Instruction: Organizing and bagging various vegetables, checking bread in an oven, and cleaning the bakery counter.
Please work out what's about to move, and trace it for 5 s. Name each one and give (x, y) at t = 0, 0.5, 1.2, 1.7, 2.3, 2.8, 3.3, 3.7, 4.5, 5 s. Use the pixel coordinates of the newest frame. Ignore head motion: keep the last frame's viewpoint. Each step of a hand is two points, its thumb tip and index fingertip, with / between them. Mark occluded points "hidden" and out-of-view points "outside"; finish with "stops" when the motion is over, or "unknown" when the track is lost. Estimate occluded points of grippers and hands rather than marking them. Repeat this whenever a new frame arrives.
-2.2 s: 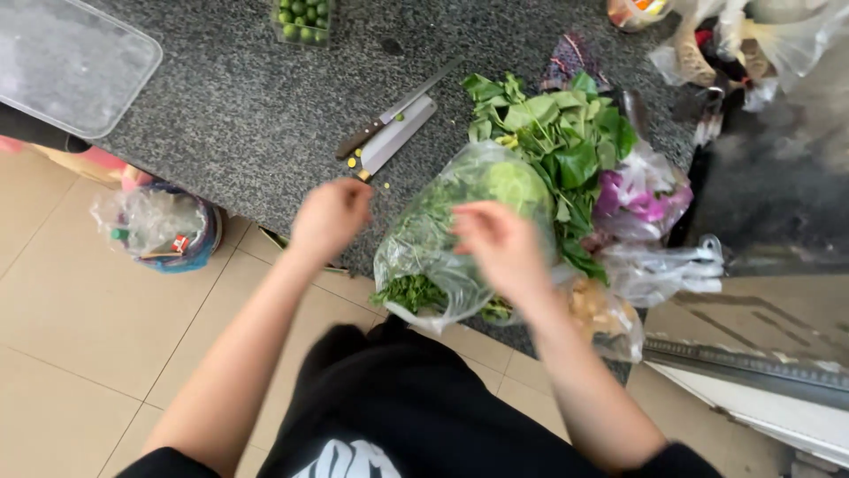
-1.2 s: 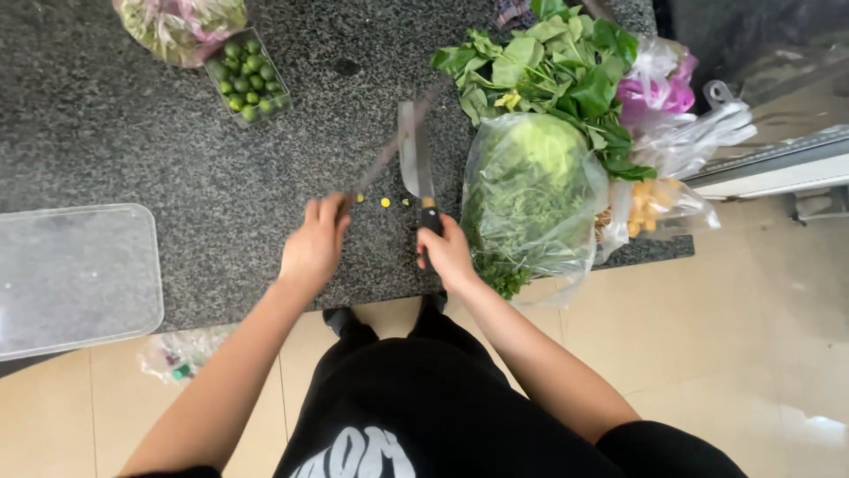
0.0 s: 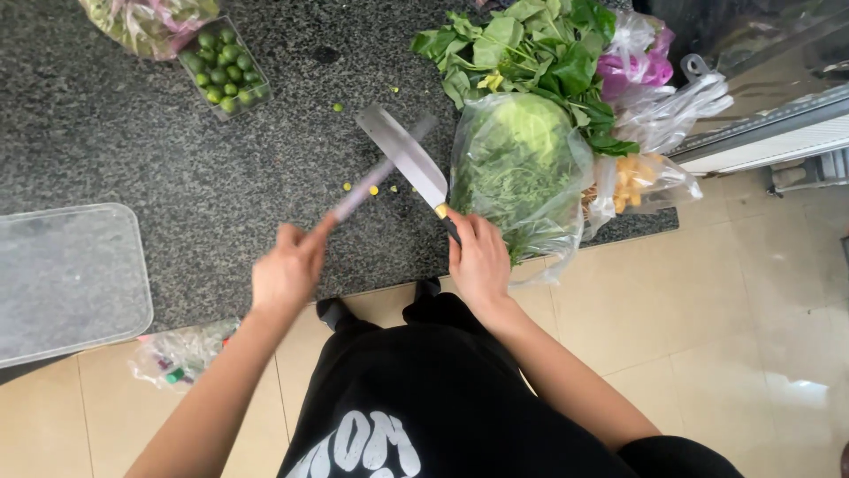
broad cleaver with black handle: (414, 170) (423, 195) (437, 325) (435, 368) hidden hidden hidden hidden hidden hidden
thin knife with wooden handle: (367, 183) (370, 253) (460, 366) (451, 401) hidden hidden hidden hidden hidden hidden
clear bag of cabbage, herbs and carrot: (521, 179) (521, 179) (521, 179) (521, 179) (521, 179) (521, 179) (535, 183) (644, 117) (342, 191) (140, 225)
left hand: (319, 248)/(331, 216) (376, 270)/(369, 240) (361, 371)/(378, 383) (345, 455)/(340, 439) (325, 301)/(326, 289) (414, 262)/(419, 255) (591, 280)/(569, 274) (629, 61)/(632, 79) outside outside
right hand: (456, 239)/(452, 212) (431, 253)/(431, 248) (478, 400)/(471, 363) (455, 420)/(449, 402) (387, 257)/(400, 245) (508, 314)/(513, 308) (618, 178)/(611, 185) outside/(833, 97) outside outside

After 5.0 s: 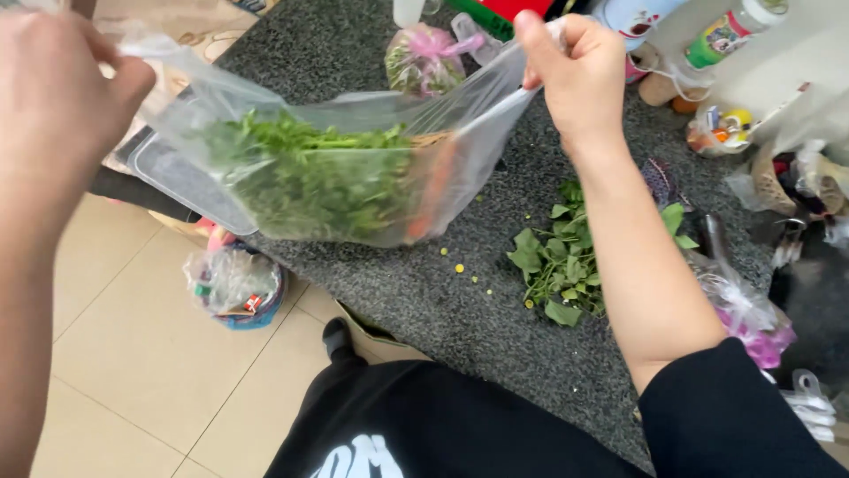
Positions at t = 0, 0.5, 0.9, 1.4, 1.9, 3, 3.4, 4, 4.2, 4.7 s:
clear bag of cabbage, herbs and carrot: (332, 173) (352, 208) (352, 203) (352, 218) (370, 196) (372, 204) (369, 198) (363, 206) (375, 199) (395, 186)
left hand: (127, 65)/(117, 50) (399, 175)/(407, 124) (378, 92)/(390, 120) (351, 134)/(360, 132) (310, 220)/(321, 217) (405, 176)/(409, 168) (405, 164)/(403, 176) (390, 177)/(388, 178) (384, 166)/(384, 162) (381, 200)/(389, 179)
right hand: (538, 16)/(541, 66) (327, 135)/(358, 124) (388, 127)/(389, 121) (395, 106)/(362, 131) (430, 133)/(427, 128) (405, 151)/(399, 145) (411, 177)/(420, 160) (410, 187)/(407, 148) (397, 174)/(390, 163) (431, 175)/(429, 176)

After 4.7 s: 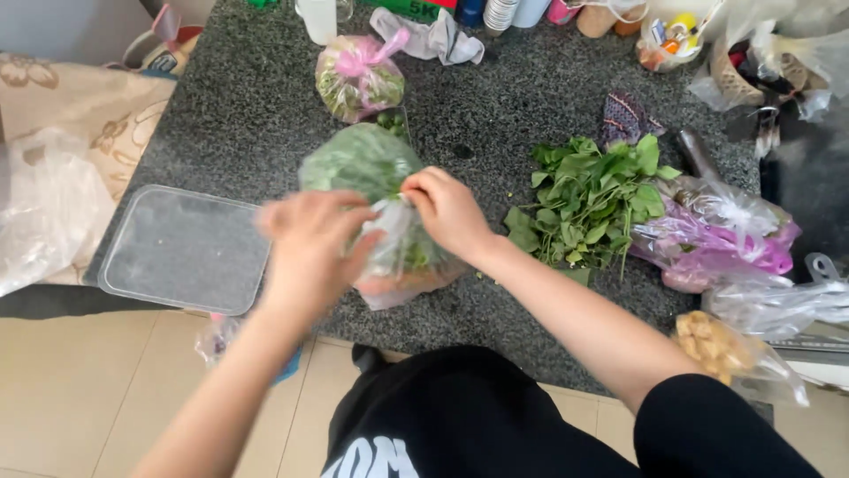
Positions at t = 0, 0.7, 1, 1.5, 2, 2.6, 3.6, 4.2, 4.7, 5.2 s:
clear bag of cabbage, herbs and carrot: (375, 212) (365, 226) (356, 232) (331, 212) (304, 201) (302, 170) (289, 83) (309, 69) stops
clear tub of small limes: (390, 125) (390, 125) (390, 125) (390, 125) (389, 144) (528, 76) (542, 36) stops
left hand: (367, 238)/(369, 215) (331, 241)/(318, 245) (306, 235)/(294, 235) (313, 238)/(346, 200) (256, 188)/(270, 170) (242, 136)/(251, 114) (261, 101)/(252, 97) (354, 264)/(357, 249) (550, 268)/(520, 205) (594, 233)/(544, 182)
right hand: (407, 191)/(406, 193) (406, 217)/(406, 213) (415, 217)/(417, 213) (381, 269)/(392, 211) (414, 151)/(429, 151) (541, 99)/(534, 104) (339, 120)/(353, 117) (484, 246)/(480, 239) (606, 301)/(624, 290) (559, 253)/(560, 235)

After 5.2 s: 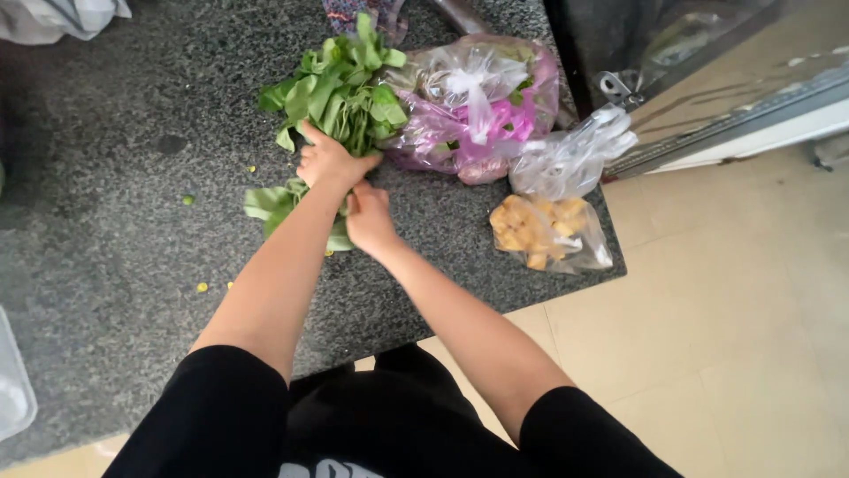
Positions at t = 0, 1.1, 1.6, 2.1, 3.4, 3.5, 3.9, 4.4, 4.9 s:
bunch of leafy greens: (332, 119) outside (54, 65) (52, 52) (5, 74) stops
purple plastic bag of vegetables: (471, 106) (471, 106) (471, 106) (471, 106) (486, 82) (477, 73) (470, 85) (461, 95) (456, 99)
clear bag of fried tofu: (541, 228) (541, 228) (541, 228) (541, 228) (541, 228) (541, 228) (545, 213) (550, 205) (542, 207)
left hand: (380, 159)/(298, 124) outside (47, 107)/outside (92, 148)/outside (475, 31)/(480, 8) (470, 26)/(482, 5) (510, 110)/(543, 86) (541, 163)/(562, 131) (524, 118)/(523, 99)
right hand: (352, 199)/(346, 178) (332, 265)/(323, 250) (366, 273)/(360, 256) (508, 163)/(531, 133) (662, 174)/(667, 125) (638, 230)/(647, 159) (551, 225)/(589, 175) (609, 126)/(639, 120) (595, 148)/(593, 137)

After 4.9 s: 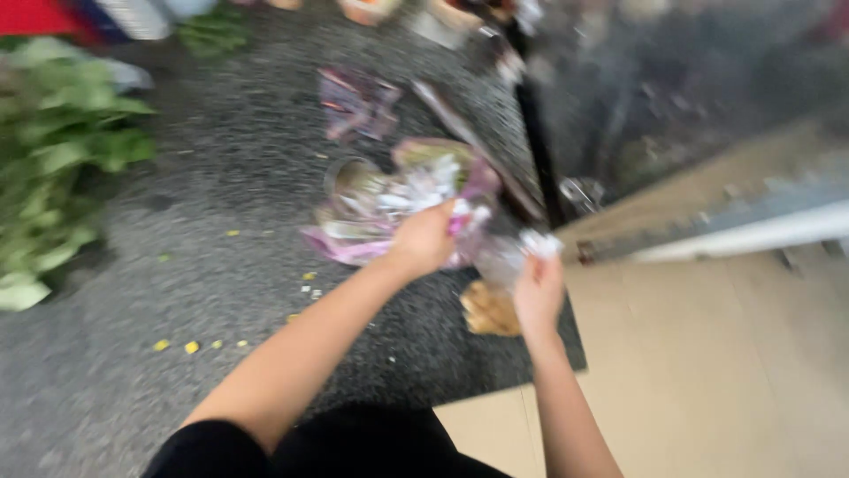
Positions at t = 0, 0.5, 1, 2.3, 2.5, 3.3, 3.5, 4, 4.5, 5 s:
purple plastic bag of vegetables: (398, 206) (306, 236) (85, 111) (90, 141) stops
clear bag of fried tofu: (494, 300) (460, 300) (200, 128) (241, 130) stops
small metal strainer: (353, 181) (353, 181) (353, 181) (339, 77) (216, 17) (249, 70) (249, 70) hidden hidden hidden
patterned purple cloth: (358, 104) (358, 104) (358, 104) (358, 104) (358, 104) (358, 104) (348, 108) (286, 284) (509, 308) (252, 361)
left hand: (454, 231)/(456, 212) (338, 164)/(359, 157) (50, 10)/(63, 16) (161, 300)/(67, 292) (155, 300)/(63, 294) (162, 310)/(89, 304) (161, 312)/(84, 307) (171, 309)/(111, 305) outside outside
right hand: (532, 256)/(531, 244) (484, 183)/(477, 184) (136, 20)/(127, 9) (354, 128)/(367, 128) (256, 52)/(270, 43) (322, 102)/(328, 63) (313, 117)/(322, 75) (293, 293)/(268, 269) (492, 320)/(492, 286) (261, 394)/(246, 366)

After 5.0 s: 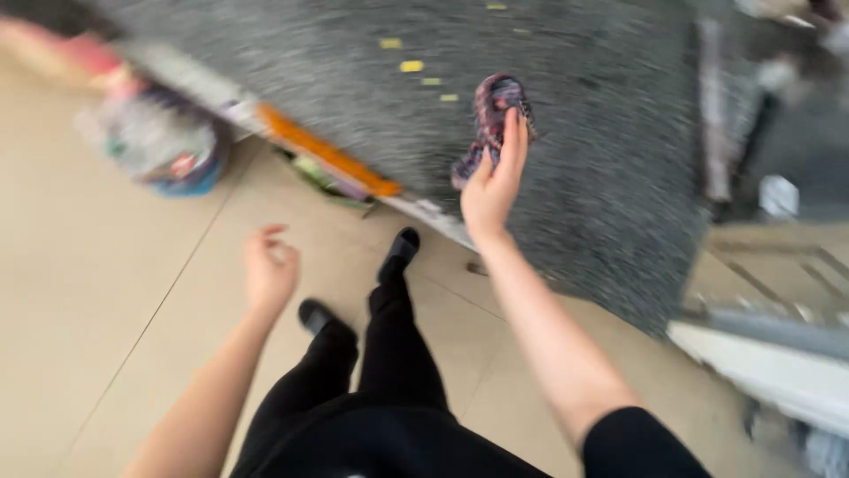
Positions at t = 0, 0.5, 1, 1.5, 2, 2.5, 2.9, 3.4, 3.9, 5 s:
patterned purple cloth: (496, 122) outside outside outside outside outside (113, 39) (604, 218) (669, 202) (620, 136)
small waste bin with plastic liner: (159, 139) (159, 139) (159, 139) (159, 139) (123, 128) (155, 217) (209, 236) (329, 278) (353, 283) (342, 247)
left hand: (288, 251)/(279, 229) (272, 308)/(271, 300) (205, 277)/(210, 269) (154, 197)/(170, 198) (140, 166)/(148, 168) (148, 261)/(155, 257) (189, 292)/(199, 296) (319, 328)/(320, 322) (340, 331)/(338, 328) (346, 306)/(346, 300)
right hand: (493, 150)/(528, 114) (267, 101)/(205, 67) (147, 78)/(86, 69) (145, 53)/(117, 48) (195, 43)/(173, 37) (178, 90)/(145, 78) (167, 86)/(147, 72) (599, 210)/(611, 186) (620, 194)/(634, 167) (568, 127)/(577, 92)

